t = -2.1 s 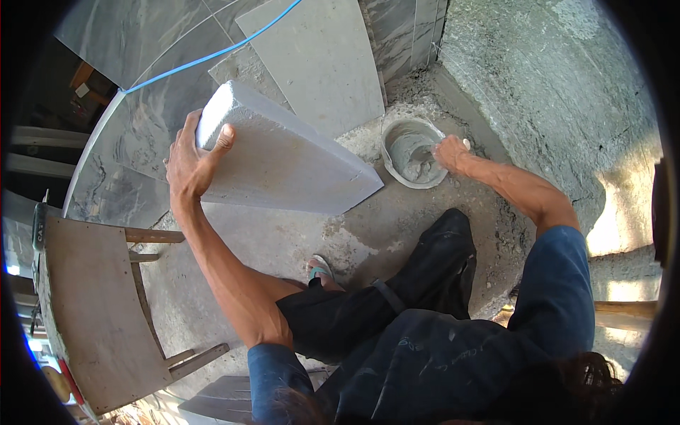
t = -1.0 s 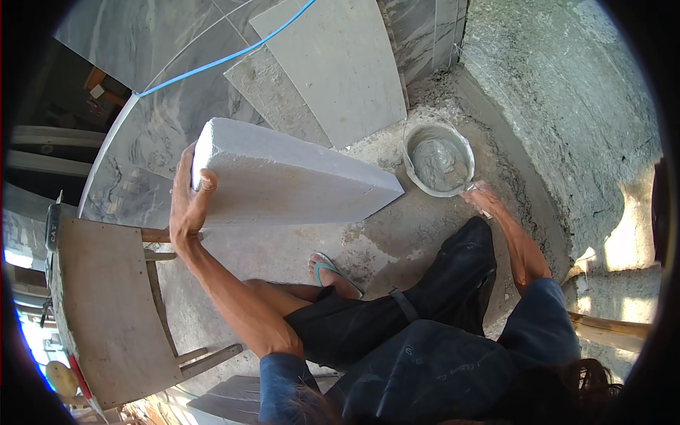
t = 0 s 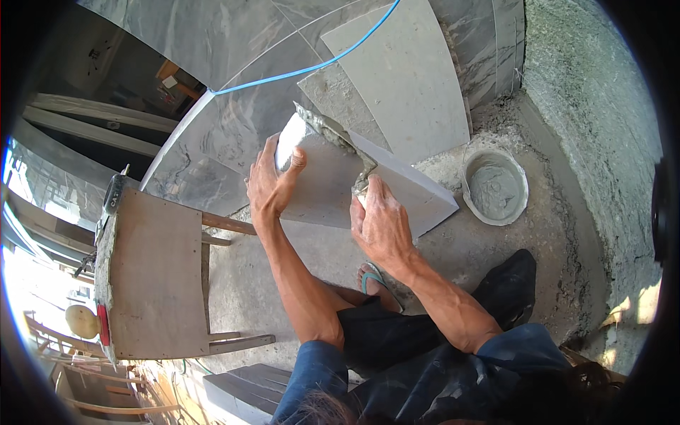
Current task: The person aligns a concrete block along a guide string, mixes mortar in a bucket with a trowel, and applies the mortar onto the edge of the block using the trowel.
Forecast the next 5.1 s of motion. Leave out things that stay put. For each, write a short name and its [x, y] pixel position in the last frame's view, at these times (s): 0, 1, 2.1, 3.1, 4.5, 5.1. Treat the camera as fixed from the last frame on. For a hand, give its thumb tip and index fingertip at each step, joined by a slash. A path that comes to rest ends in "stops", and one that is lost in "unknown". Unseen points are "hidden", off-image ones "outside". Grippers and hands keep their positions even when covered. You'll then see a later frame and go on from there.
metal trowel with white handle: [348, 151] [383, 202] [517, 186] [500, 202] [426, 180] [461, 197]
left hand: [305, 147]/[280, 138] [284, 146]/[269, 143] stops
right hand: [356, 201]/[368, 189] [394, 234]/[401, 221] [516, 203]/[524, 200] [505, 204]/[510, 222] [417, 211]/[426, 208] [457, 230]/[463, 223]

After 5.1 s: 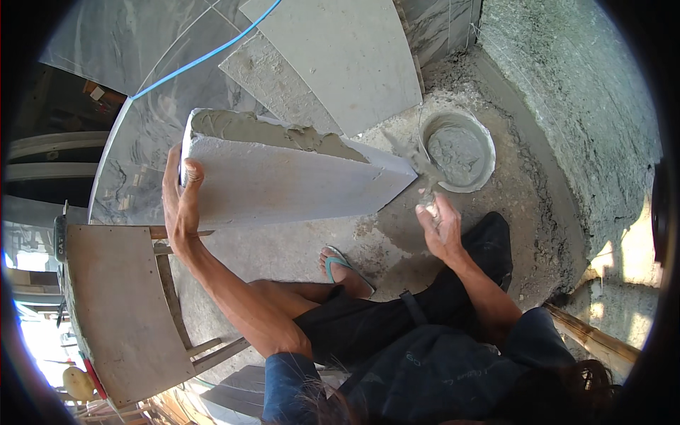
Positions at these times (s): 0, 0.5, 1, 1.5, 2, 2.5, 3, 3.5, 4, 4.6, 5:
light gray concrete block: [285, 170] [285, 176] [283, 172] [284, 178] [284, 182] [290, 182] [283, 178] [281, 175] [279, 180] [279, 191] [274, 194]
metal trowel with white handle: [423, 170] [481, 139] [466, 165] [449, 165] [380, 178] [389, 175] [457, 164] [461, 167] [466, 169] [391, 183] [417, 177]
left hand: [192, 158]/[185, 147] [190, 166]/[180, 152] [195, 162]/[181, 148] [166, 179]/[182, 155] [168, 175]/[174, 163] [170, 171]/[181, 156] [169, 168]/[177, 154] [175, 172]/[179, 151] [147, 188]/[166, 161] [139, 188]/[165, 179] [137, 194]/[162, 185]
right hand: [422, 208]/[428, 198] [492, 163]/[496, 156] [472, 177]/[478, 171] [458, 180]/[455, 190] [387, 203]/[392, 191] [389, 206]/[399, 193] [470, 191]/[475, 186] [474, 179]/[475, 174] [469, 192]/[474, 199] [398, 206]/[404, 197] [410, 202]/[416, 198]

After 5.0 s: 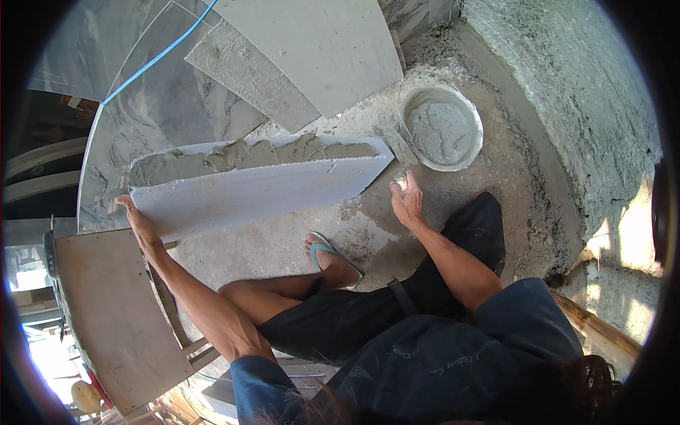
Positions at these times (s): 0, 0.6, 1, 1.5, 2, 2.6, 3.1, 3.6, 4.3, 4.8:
light gray concrete block: [253, 184] [257, 187] [247, 184] [232, 196] [246, 184] [249, 177] [244, 181] [242, 186] [296, 163] [315, 153]
metal trowel with white handle: [402, 157] [392, 173] [417, 155] [363, 140] [459, 123] [505, 169] [532, 142] [517, 120] [478, 46] [469, 37]
left hand: [117, 202]/[141, 188] [123, 206]/[148, 193] [123, 203]/[151, 190] [122, 204]/[155, 192] [118, 199]/[153, 193] [121, 188]/[149, 188] [190, 191]/[150, 177] [221, 209]/[162, 168] [244, 222]/[171, 170] [243, 177]/[182, 142]
right hand: [395, 184]/[402, 179] [397, 205]/[401, 192] [419, 197]/[422, 193] [355, 201]/[356, 187] [465, 166]/[468, 155] [520, 194]/[522, 182] [536, 173]/[544, 165] [524, 164]/[525, 164] [489, 72]/[489, 53] [477, 58]/[477, 46]

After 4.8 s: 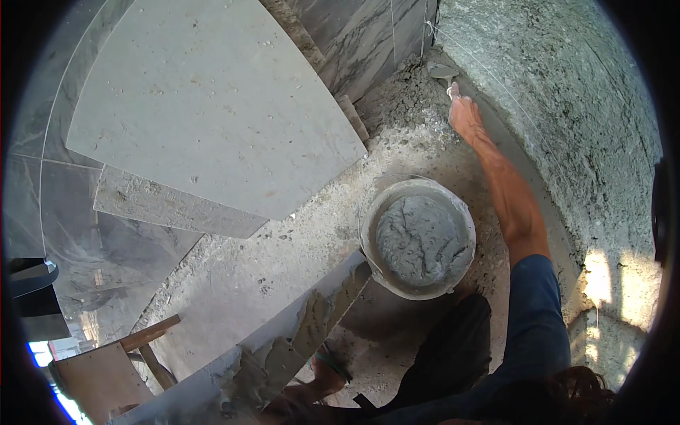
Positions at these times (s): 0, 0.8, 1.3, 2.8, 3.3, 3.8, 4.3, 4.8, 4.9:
light gray concrete block: [255, 356] [265, 365] [279, 372] [253, 366] [240, 379] [199, 405] [194, 421] [187, 406] [186, 406]
metal trowel with white handle: [445, 75] [447, 75] [452, 76] [454, 83] [457, 108] [510, 210] [495, 279] [484, 271] [468, 268]
left hand: outside/[123, 375] outside/[126, 369] outside/[126, 375] outside/[126, 375] outside/[127, 376] outside/[119, 387] outside/[119, 379] [175, 422]/[109, 361] [174, 423]/[109, 363]
right hand: [458, 104]/[457, 86] [455, 102]/[458, 85] [458, 99]/[458, 84] [462, 98]/[462, 90] [475, 136]/[476, 116] [507, 249]/[510, 233] [486, 304]/[488, 303] [477, 305]/[486, 292] [475, 307]/[485, 295]

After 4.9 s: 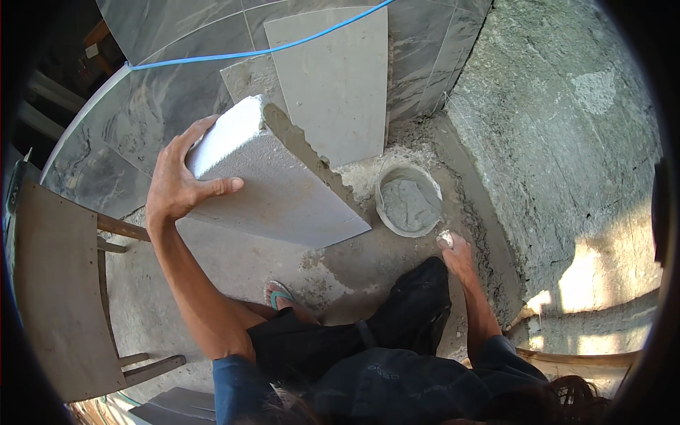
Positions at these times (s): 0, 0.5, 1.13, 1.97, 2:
light gray concrete block: [274, 176] [264, 179] [272, 198] [247, 220] [249, 220]
metal trowel with white handle: [438, 212] [429, 202] [423, 211] [427, 200] [425, 202]
left hand: [237, 194]/[216, 123] [236, 190]/[211, 123] [208, 216]/[181, 144] [200, 251]/[175, 177] [199, 254]/[174, 179]
right hand: [441, 239]/[447, 240] [442, 227]/[449, 224] [430, 225]/[435, 221] [429, 227]/[431, 232] [427, 231]/[427, 236]

